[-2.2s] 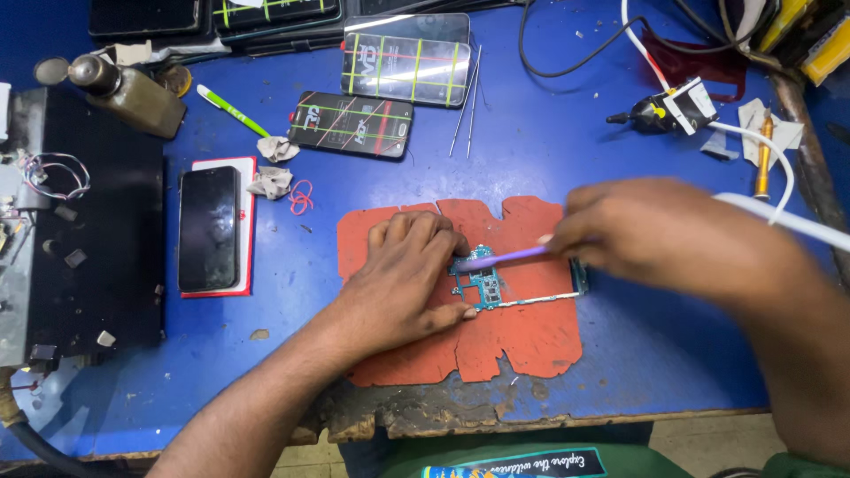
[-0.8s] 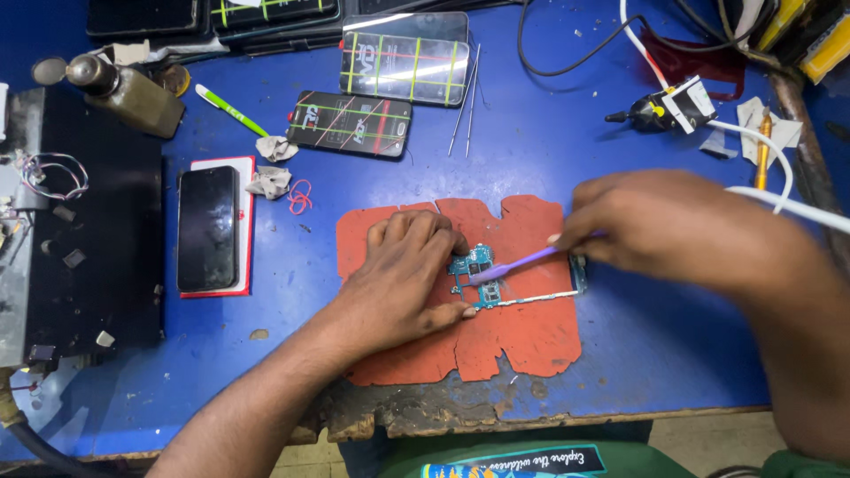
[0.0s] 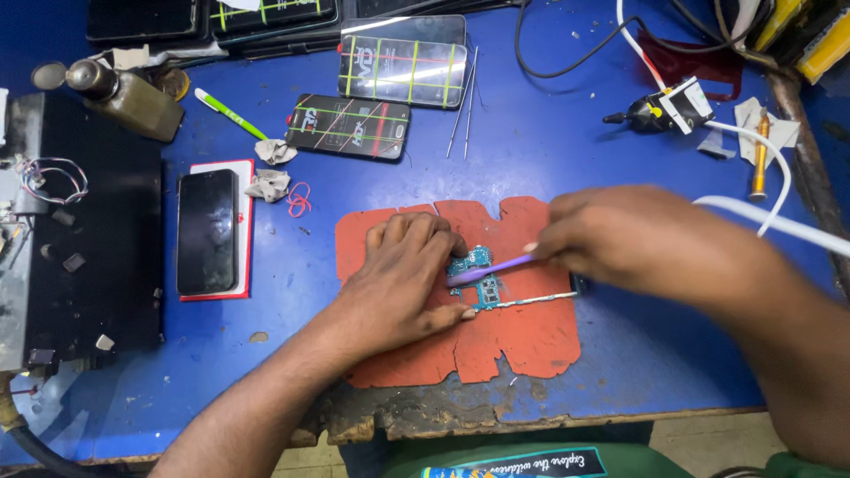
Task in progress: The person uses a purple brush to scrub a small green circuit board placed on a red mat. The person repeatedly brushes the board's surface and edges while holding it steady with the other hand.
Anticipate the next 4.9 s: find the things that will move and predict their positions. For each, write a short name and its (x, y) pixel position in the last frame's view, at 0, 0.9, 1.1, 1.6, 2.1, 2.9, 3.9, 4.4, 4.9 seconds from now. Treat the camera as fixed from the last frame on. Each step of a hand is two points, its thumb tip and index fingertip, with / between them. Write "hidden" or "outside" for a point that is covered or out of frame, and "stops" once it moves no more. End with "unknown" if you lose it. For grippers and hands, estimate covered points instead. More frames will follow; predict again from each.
purple brush: (502, 266) (526, 256) (498, 262) (525, 254) (508, 263) (494, 272) (500, 252) (502, 256) (521, 246)

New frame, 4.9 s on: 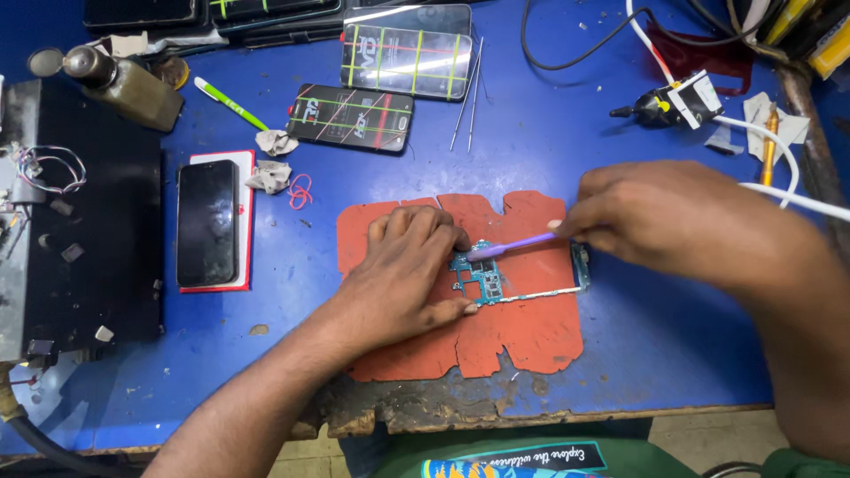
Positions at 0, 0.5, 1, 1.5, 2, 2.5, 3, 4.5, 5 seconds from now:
purple brush: (522, 243) (499, 254) (517, 245) (512, 249) (502, 251) (527, 245) (500, 254) (495, 252) (521, 245)

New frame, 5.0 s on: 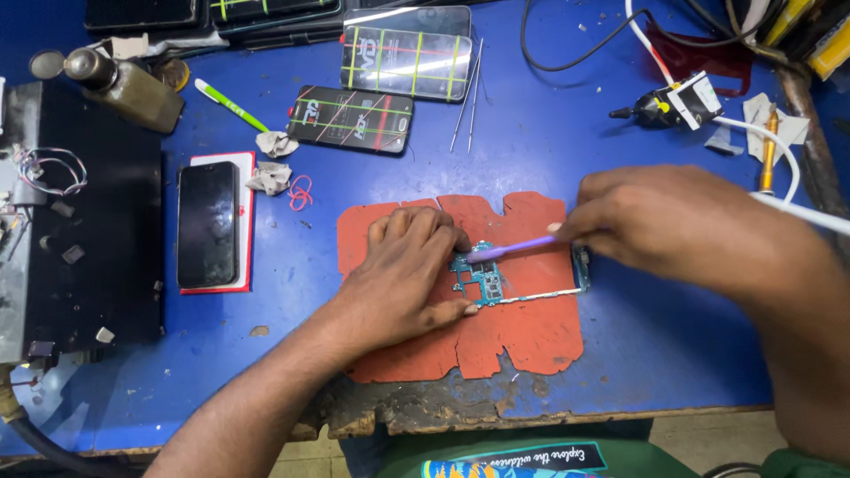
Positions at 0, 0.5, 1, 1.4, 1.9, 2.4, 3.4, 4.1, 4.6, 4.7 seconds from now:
purple brush: (522, 246) (497, 254) (504, 255) (509, 253) (519, 250) (494, 263) (515, 261) (505, 250) (509, 249) (525, 244)
right hand: (576, 256)/(555, 244) (561, 262)/(535, 245) (569, 263)/(532, 250) (568, 265)/(541, 251) (576, 263)/(551, 247) (571, 273)/(538, 258) (575, 265)/(541, 257) (583, 257)/(560, 242) (573, 258)/(548, 245) (576, 258)/(555, 243)

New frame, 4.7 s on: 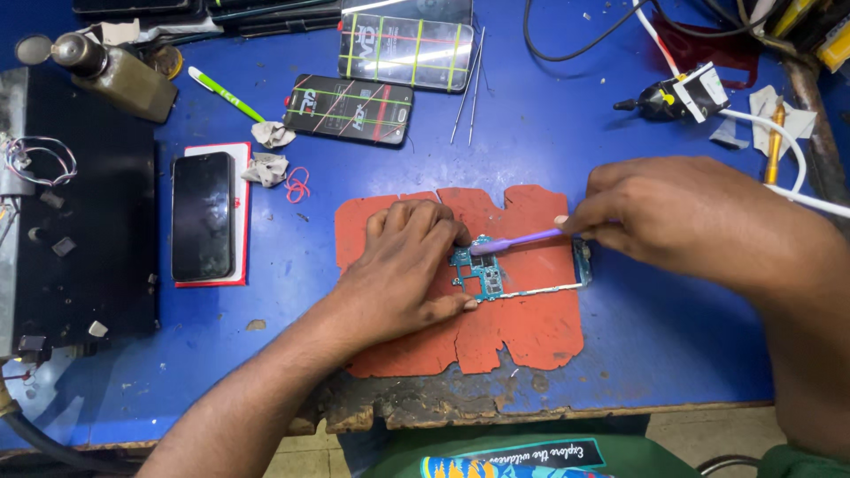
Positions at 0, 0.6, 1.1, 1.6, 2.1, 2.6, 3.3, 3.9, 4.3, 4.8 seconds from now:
purple brush: (526, 239) (501, 247) (523, 242) (514, 241) (499, 248) (530, 240) (512, 245) (502, 245) (497, 258) (531, 250)

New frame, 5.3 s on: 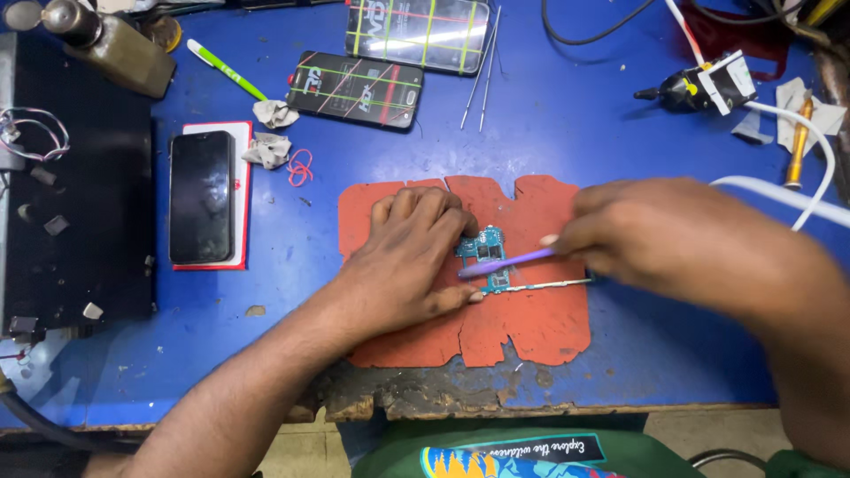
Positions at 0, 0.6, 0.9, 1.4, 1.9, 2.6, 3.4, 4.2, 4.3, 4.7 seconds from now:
purple brush: (518, 259) (517, 221) (522, 225) (506, 256) (519, 212) (517, 236) (499, 265) (504, 255) (522, 226) (519, 227)
left hand: (472, 303)/(468, 229) (466, 299)/(473, 226) (465, 299)/(476, 225) (456, 289)/(482, 226) stops
right hand: (576, 264)/(541, 251) (561, 205)/(561, 188) (550, 209)/(550, 196) (555, 218)/(541, 214) (539, 199)/(546, 201) (555, 209)/(528, 204) (547, 219)/(539, 220) (549, 222)/(537, 220) (549, 193)/(536, 197) (558, 195)/(544, 202)

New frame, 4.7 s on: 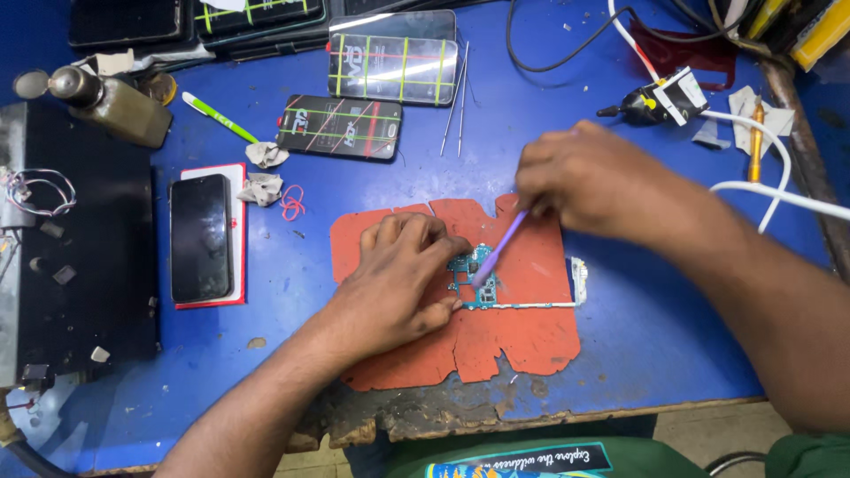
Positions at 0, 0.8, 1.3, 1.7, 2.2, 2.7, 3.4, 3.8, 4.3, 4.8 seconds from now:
purple brush: (503, 243) (489, 265) (487, 277) (492, 258) (499, 238) (506, 248) (511, 244) (502, 244) (485, 251) (507, 242)
left hand: (448, 313)/(464, 246) (447, 313)/(463, 245) (450, 310)/(462, 246) (447, 313)/(461, 247) (448, 315)/(464, 246) (454, 316)/(462, 249) (460, 318)/(455, 249) (458, 317)/(453, 249) (454, 315)/(447, 248) (453, 315)/(446, 249)
right hand: (537, 210)/(525, 218) (533, 230)/(521, 226) (538, 229)/(524, 232) (540, 221)/(510, 220) (533, 209)/(522, 209) (568, 226)/(541, 216) (553, 247)/(531, 229) (562, 241)/(539, 222) stops

